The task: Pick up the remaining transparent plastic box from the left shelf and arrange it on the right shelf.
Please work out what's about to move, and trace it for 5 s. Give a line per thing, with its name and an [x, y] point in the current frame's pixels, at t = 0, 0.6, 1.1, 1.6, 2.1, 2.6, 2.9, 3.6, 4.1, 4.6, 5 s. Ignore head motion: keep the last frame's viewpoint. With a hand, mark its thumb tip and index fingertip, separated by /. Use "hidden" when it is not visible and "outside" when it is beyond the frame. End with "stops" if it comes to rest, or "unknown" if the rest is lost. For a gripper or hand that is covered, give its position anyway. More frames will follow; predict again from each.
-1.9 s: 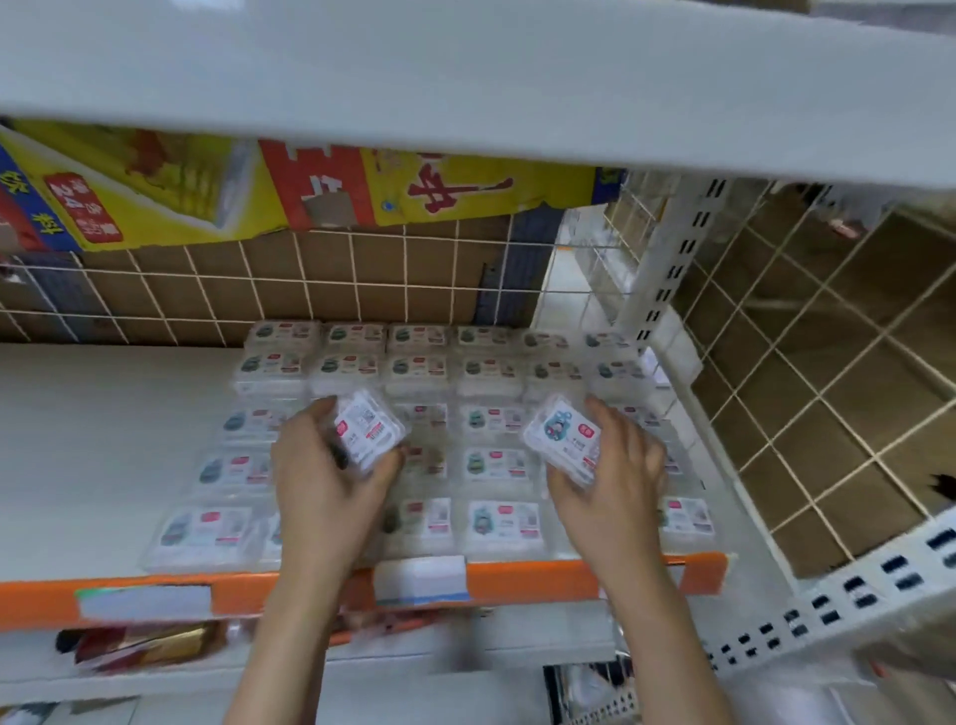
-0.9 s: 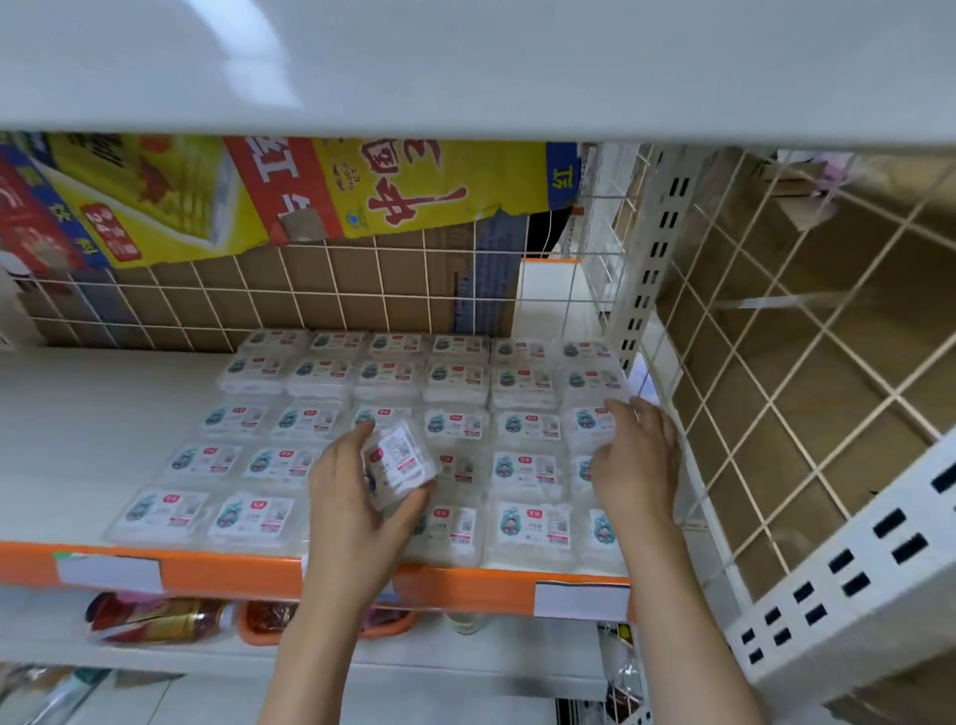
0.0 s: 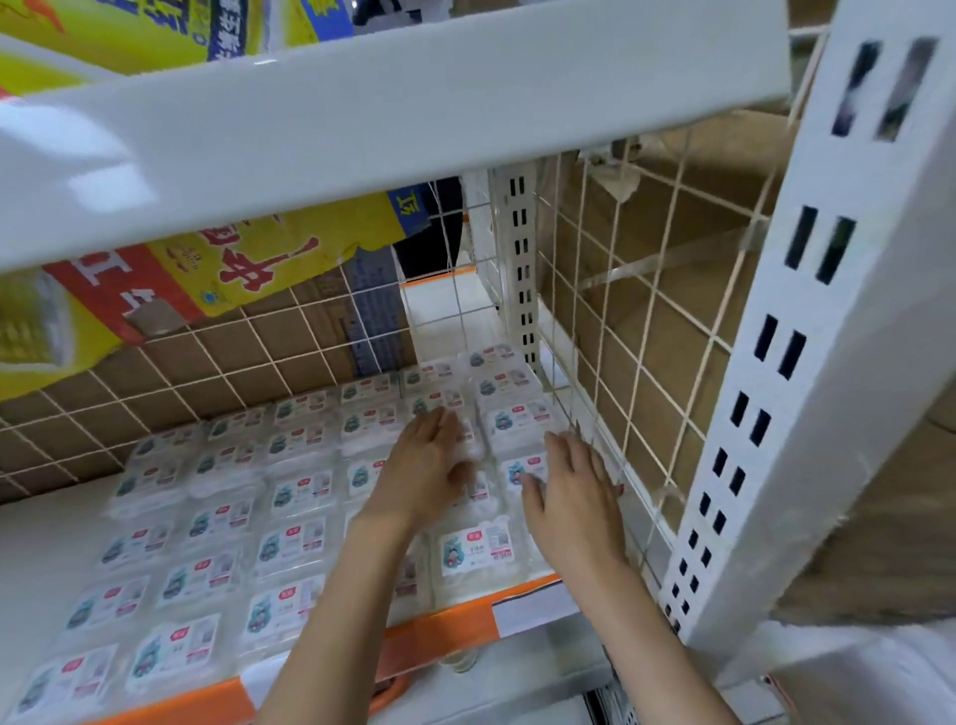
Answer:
left hand: [464, 468]/[453, 415] [452, 458]/[420, 386] [186, 592]/[185, 565] outside outside outside outside outside outside outside outside
right hand: [529, 487]/[549, 448] [533, 483]/[542, 457] [386, 518]/[399, 477] [109, 627]/[150, 606] [148, 598]/[175, 561] outside outside outside outside outside outside

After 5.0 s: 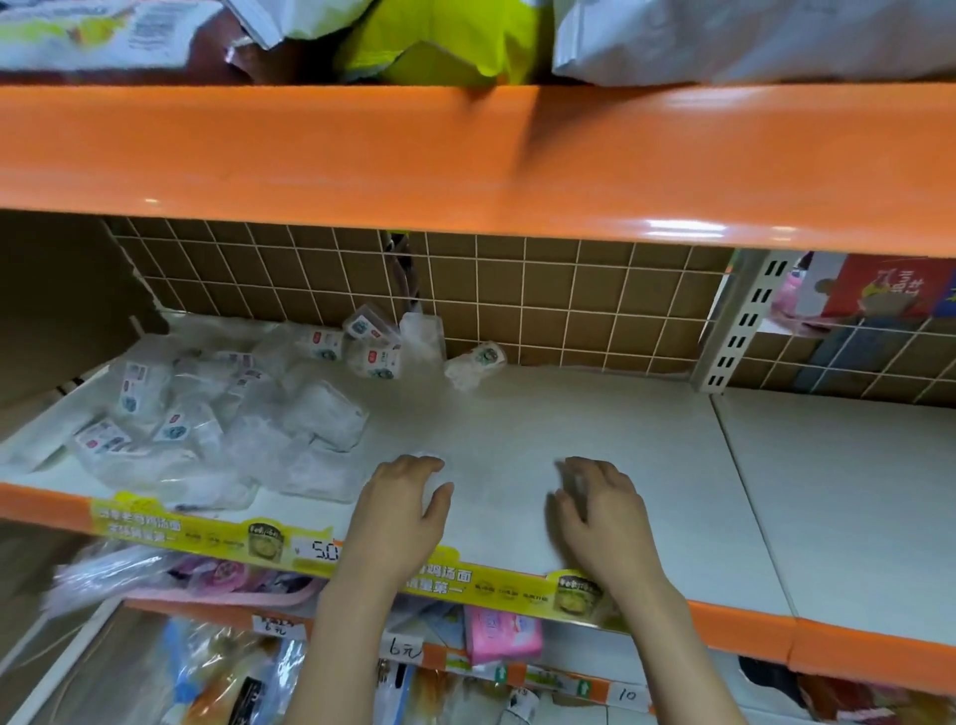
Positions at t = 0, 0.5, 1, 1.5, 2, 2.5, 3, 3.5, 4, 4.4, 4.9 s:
clear labeled plastic box: hidden hidden hidden hidden hidden hidden [144, 373] [34, 362] [22, 366] [35, 335] [225, 384]
clear labeled plastic box: [140, 387] [140, 387] [140, 387] [140, 387] [140, 387] [140, 387] [140, 387] [140, 387] [141, 385] [122, 352] [307, 400]
left hand: [447, 476]/[440, 459] [236, 410]/[245, 403] [177, 396]/[199, 399] [178, 388]/[200, 393] [105, 369]/[113, 355] [134, 331]/[135, 331] [154, 347]/[147, 334] [33, 364]/[38, 352] [20, 374]/[23, 352] [35, 344]/[39, 315] [223, 394]/[222, 363]
right hand: [563, 497]/[562, 468] [390, 438]/[407, 415] [352, 427]/[361, 400] [355, 415]/[365, 397] [269, 376]/[290, 351] [223, 370]/[245, 343] [212, 395]/[230, 366] [97, 378]/[132, 338] [119, 396]/[160, 345] [107, 349]/[140, 326] [304, 393]/[318, 352]

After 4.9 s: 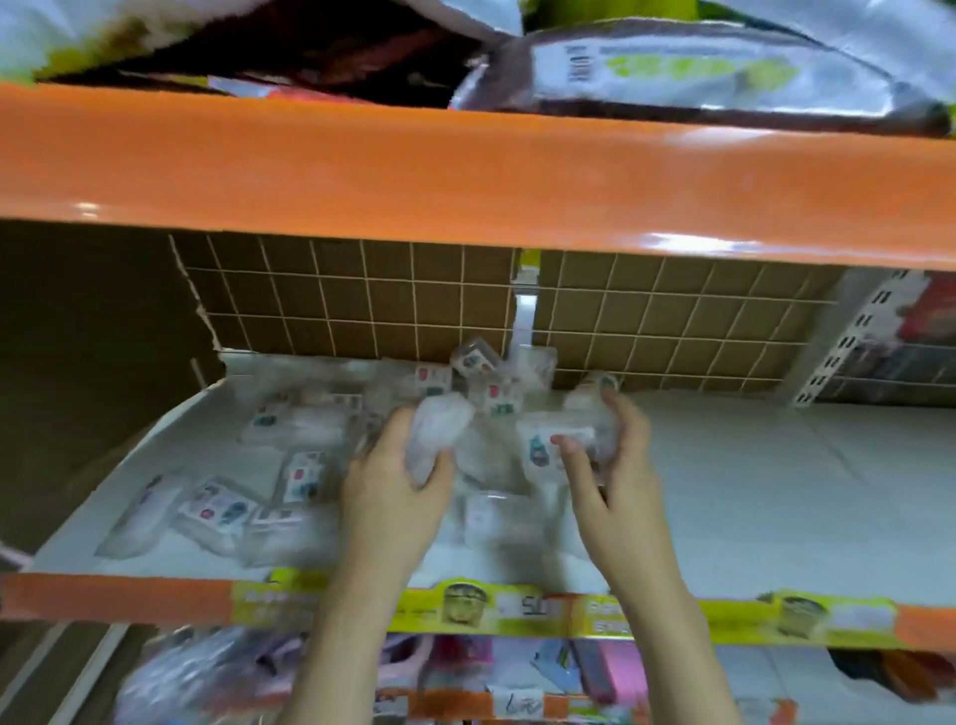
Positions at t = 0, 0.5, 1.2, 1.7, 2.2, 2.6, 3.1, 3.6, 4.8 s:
clear labeled plastic box: [436, 432] [494, 455] [524, 440] [753, 457] [716, 469] [725, 458] outside outside outside
clear labeled plastic box: [565, 444] [625, 478] [627, 454] [800, 474] [821, 474] [890, 471] outside outside outside
left hand: [443, 443]/[424, 409] [500, 470]/[496, 426] [573, 474]/[508, 388] [813, 479]/[734, 414] [789, 492]/[703, 439] [800, 473]/[701, 434] outside/[949, 454] outside outside
right hand: [555, 436]/[580, 393] [594, 505]/[641, 442] [610, 482]/[651, 427] [787, 503]/[816, 446] [829, 493]/[822, 449] [894, 505]/[903, 449] outside outside outside

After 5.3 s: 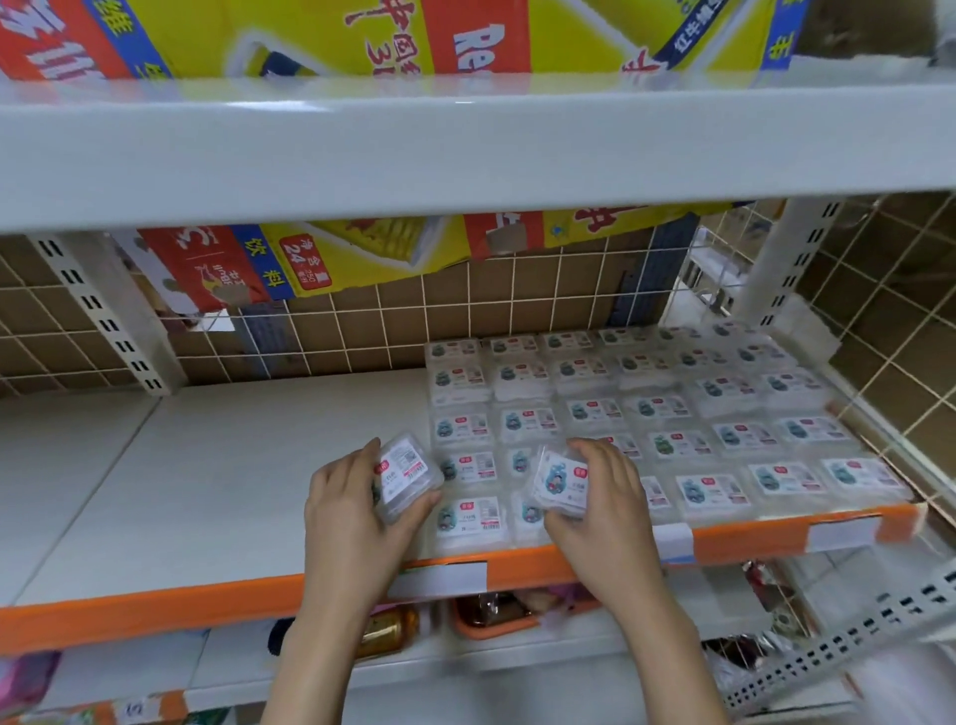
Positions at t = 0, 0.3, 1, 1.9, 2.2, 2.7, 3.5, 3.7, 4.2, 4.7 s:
clear labeled plastic box: [405, 475] [438, 451] [622, 408] [595, 402] stops
clear labeled plastic box: [560, 480] [626, 460] [767, 423] [693, 402] [664, 386] [651, 398] [661, 394] stops
left hand: [432, 492]/[377, 448] [472, 461]/[401, 435] [650, 424]/[606, 390] [558, 415]/[518, 412] [548, 428]/[517, 431] [554, 425]/[514, 418] [445, 404]/[441, 403] [308, 433]/[305, 433] [240, 504]/[231, 501] [150, 513]/[162, 513]
right hand: [556, 516]/[565, 447] [620, 491]/[629, 427] [758, 449]/[770, 390] [692, 429]/[700, 370] [665, 402]/[661, 350] [650, 417]/[639, 372] [516, 420]/[509, 387] [438, 437]/[441, 412] [381, 472]/[385, 446] [288, 484]/[300, 450]

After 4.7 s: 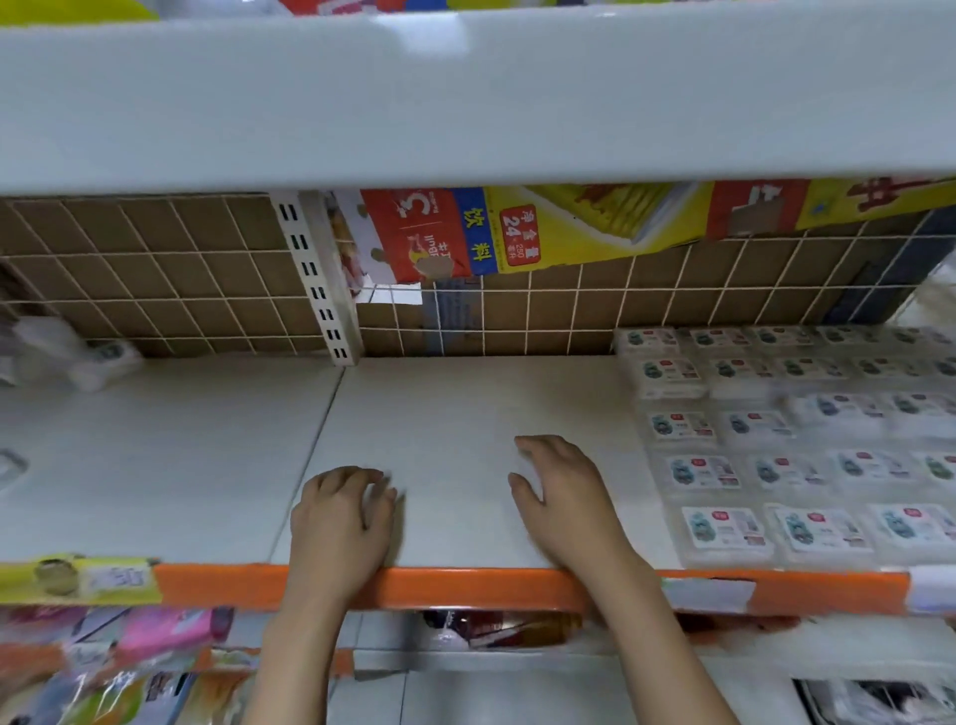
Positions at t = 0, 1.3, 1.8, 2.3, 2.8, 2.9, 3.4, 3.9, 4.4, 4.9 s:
left hand: [394, 489]/[386, 487] [76, 480]/[99, 475] outside outside outside outside outside outside outside outside
right hand: [520, 473]/[520, 437] [197, 473]/[227, 443] [31, 494]/[70, 473] [24, 463]/[76, 435] outside outside outside outside outside outside

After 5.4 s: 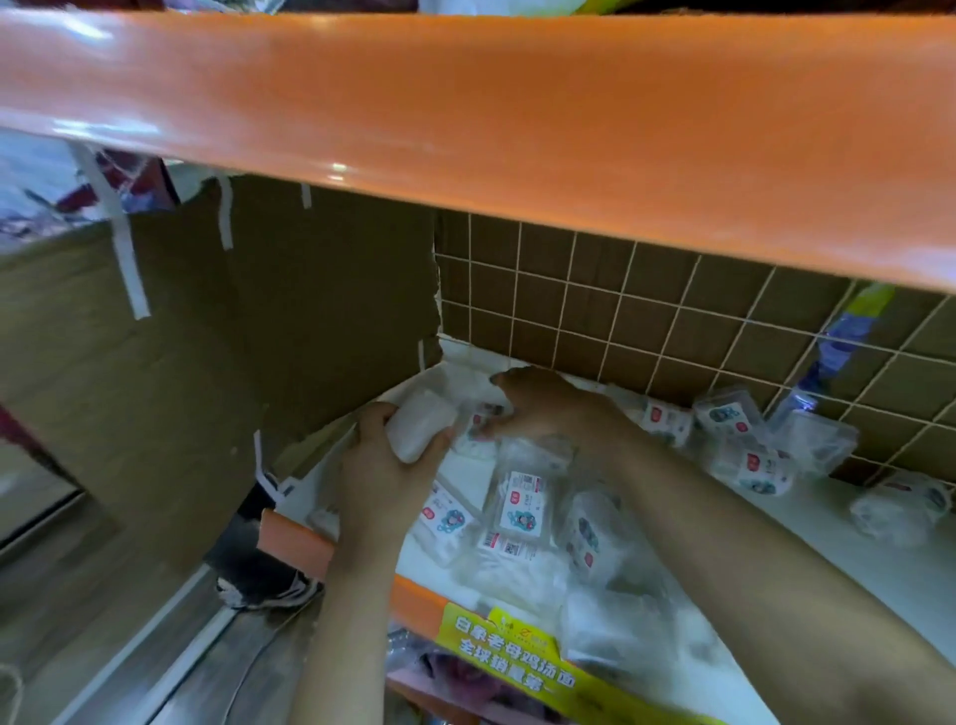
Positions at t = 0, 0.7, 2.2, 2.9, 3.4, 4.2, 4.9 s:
clear container with white contents: [420, 423] [419, 419] outside outside outside outside outside
clear labeled plastic box: [481, 426] [487, 408] outside outside outside outside outside
left hand: [448, 428]/[401, 409] [452, 424]/[404, 403] outside outside outside outside unknown
right hand: [470, 438]/[495, 381] [475, 453]/[484, 385] outside outside outside outside unknown

